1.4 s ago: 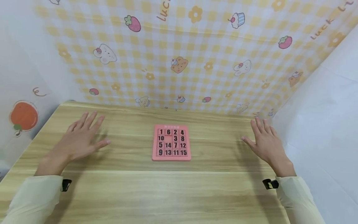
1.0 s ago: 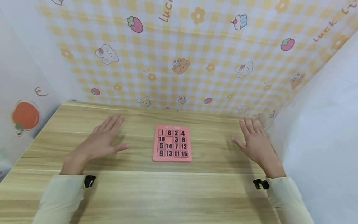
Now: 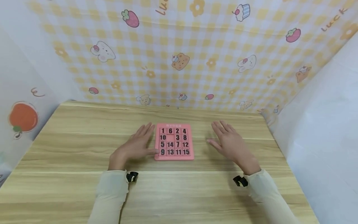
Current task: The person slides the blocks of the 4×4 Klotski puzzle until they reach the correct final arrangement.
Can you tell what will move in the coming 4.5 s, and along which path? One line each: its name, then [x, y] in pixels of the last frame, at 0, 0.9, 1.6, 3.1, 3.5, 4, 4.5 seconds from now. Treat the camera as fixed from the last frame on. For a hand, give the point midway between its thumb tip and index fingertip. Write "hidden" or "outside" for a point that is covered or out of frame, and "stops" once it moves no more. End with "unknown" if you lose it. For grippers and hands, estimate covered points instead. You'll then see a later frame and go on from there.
right hand: [209, 133] [176, 143] [160, 145] [166, 145] [165, 146] [159, 154] [160, 152]

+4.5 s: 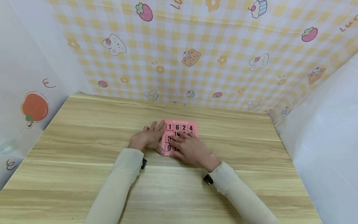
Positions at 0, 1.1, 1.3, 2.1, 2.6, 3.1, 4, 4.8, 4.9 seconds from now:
pink number 9 tile: [169, 148] [169, 148] [169, 148] [169, 148] [169, 144] [169, 141] stops

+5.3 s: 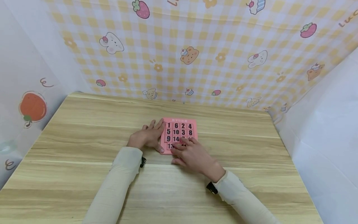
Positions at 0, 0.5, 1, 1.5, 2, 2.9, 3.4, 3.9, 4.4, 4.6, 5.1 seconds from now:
right hand: [169, 157] [166, 157] [170, 151] [173, 148] [172, 148] [172, 151] [172, 153] [172, 154] [172, 155] [172, 149] [172, 141]

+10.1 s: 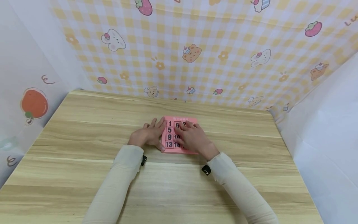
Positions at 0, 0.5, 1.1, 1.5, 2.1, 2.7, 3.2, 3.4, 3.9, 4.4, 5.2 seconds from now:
right hand: [172, 135] [172, 136] [172, 138] [172, 139] [173, 138] [179, 132] [178, 131] [177, 131] [174, 132] [172, 133] [182, 132]

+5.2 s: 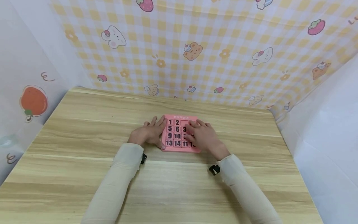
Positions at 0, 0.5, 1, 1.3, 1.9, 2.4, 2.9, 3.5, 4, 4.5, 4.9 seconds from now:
right hand: [182, 131] [184, 132] [181, 138] [180, 138] [180, 136] [179, 134] [179, 133] [180, 133] [180, 143] [181, 145] unknown

